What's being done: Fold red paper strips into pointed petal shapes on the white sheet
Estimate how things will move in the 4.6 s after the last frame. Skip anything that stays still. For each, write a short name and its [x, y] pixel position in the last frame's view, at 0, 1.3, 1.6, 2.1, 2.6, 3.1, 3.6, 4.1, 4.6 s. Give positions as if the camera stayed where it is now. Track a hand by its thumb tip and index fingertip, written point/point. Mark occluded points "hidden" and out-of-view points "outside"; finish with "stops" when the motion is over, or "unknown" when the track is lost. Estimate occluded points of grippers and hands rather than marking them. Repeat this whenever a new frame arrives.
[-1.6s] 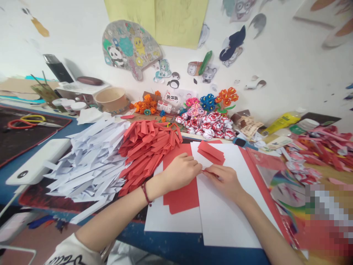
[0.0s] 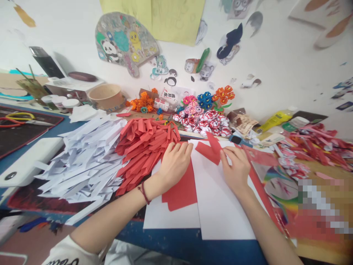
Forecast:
red paper strip: [215, 145] [204, 153] [192, 142] [191, 140] [191, 148] [197, 149] [196, 148] [195, 150] [195, 152]
left hand: [186, 154]/[190, 150] [197, 156]/[194, 153] [193, 148]/[191, 142] [189, 145]/[185, 138] [184, 151]/[184, 146] [186, 153]/[194, 144] [185, 155]/[196, 144] [190, 147]/[192, 150] [196, 151]/[197, 161]
right hand: [223, 154]/[219, 150] [213, 158]/[212, 161] [198, 155]/[195, 156] [191, 153]/[190, 155] [189, 154]/[191, 162] [198, 148]/[195, 157] [199, 147]/[193, 147] stops

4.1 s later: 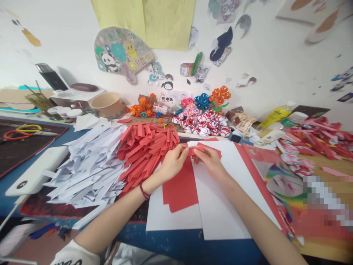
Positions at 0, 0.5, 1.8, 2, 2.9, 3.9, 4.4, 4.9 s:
red paper strip: [193, 151] [193, 153] [187, 166] [188, 165] [187, 162] [189, 161] [188, 165] [187, 165]
left hand: [188, 149]/[190, 151] [194, 153]/[196, 162] [190, 150]/[190, 153] [190, 148]/[189, 152] [191, 149]/[190, 153] [196, 156]/[192, 154] [194, 154]/[190, 155] [193, 152]/[192, 154]
right hand: [195, 150]/[190, 149] [197, 150]/[192, 149] [192, 155]/[192, 161] [193, 155]/[193, 160] [195, 154]/[193, 159] [195, 155]/[194, 158] [195, 155]/[194, 162] [196, 154]/[194, 158]

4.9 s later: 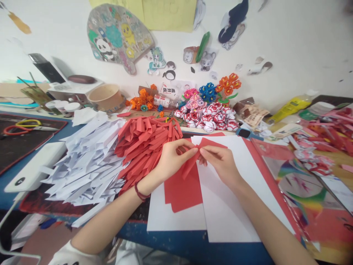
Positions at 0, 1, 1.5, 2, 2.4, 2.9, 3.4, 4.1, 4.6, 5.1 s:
red paper strip: [190, 163] [189, 164] [189, 164] [193, 170] [198, 171] [196, 171] [198, 168] [198, 164] stops
left hand: [197, 149]/[196, 150] [196, 146]/[194, 149] [195, 145]/[194, 149] [197, 149]/[195, 154] [199, 151]/[194, 161] [198, 152]/[190, 163] [202, 154]/[194, 165] [203, 155]/[201, 165] [203, 156]/[195, 165] [204, 160]/[197, 167]

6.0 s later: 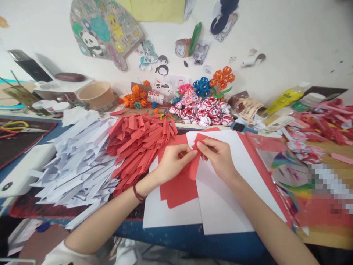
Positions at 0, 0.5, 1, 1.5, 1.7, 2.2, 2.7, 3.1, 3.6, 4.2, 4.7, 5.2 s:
red paper strip: [195, 162] [196, 161] [206, 150] [199, 150] [192, 154] [207, 145] [198, 144] [194, 151] [194, 152] [193, 147] [198, 148] [200, 148]
left hand: [197, 152]/[190, 161] [199, 153]/[193, 163] [202, 155]/[195, 165] [188, 142]/[188, 152] [193, 148]/[193, 154] [188, 156]/[189, 164] [187, 147]/[189, 151] [183, 147]/[183, 151] [182, 144]/[181, 148] [180, 139]/[176, 147] [185, 140]/[182, 146] [189, 151]/[188, 155]
right hand: [199, 144]/[200, 154] [199, 144]/[198, 148] [210, 136]/[208, 141] [206, 137]/[203, 141] [196, 143]/[194, 144] [218, 131]/[215, 132] [206, 137]/[203, 140] [195, 148]/[194, 150] [199, 151]/[199, 154] [204, 147]/[201, 149] [197, 160]/[192, 156] [196, 153]/[198, 156]

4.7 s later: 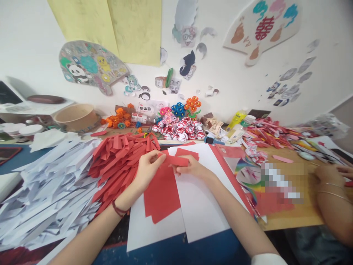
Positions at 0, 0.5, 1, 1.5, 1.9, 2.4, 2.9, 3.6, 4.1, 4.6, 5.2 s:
red paper strip: [176, 160] [179, 161] [177, 160] [178, 160] [177, 160] [174, 163] [178, 174] [182, 183] stops
left hand: [165, 155]/[164, 160] [170, 164]/[169, 168] [165, 166]/[166, 169] [174, 170]/[175, 160] [174, 168]/[175, 157] [169, 163]/[173, 156] [174, 169]/[176, 168] [175, 171]/[174, 175] [175, 169]/[175, 173] [176, 172]/[178, 172] [176, 173]/[178, 171]
right hand: [176, 170]/[172, 168] [175, 165]/[178, 168] [183, 154]/[185, 159] [175, 163]/[177, 163] [177, 159]/[176, 159] [177, 159]/[177, 161] [180, 168]/[185, 176] [186, 169]/[189, 173] [188, 168]/[187, 174] [187, 170]/[184, 172] [185, 173]/[183, 170]

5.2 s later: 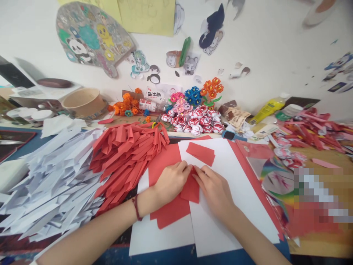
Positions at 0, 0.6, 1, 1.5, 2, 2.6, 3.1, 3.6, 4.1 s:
left hand: [186, 173]/[189, 170] [184, 174]/[190, 167] [184, 174]/[190, 167] [183, 174]/[190, 167] [183, 177]/[190, 169] stops
right hand: [197, 174]/[195, 169] [197, 174]/[194, 170] [197, 175]/[197, 167] [200, 176]/[195, 168] [203, 178]/[195, 167] [204, 180]/[194, 168] [203, 180]/[192, 169] [203, 182]/[198, 171] [196, 164]/[197, 168]

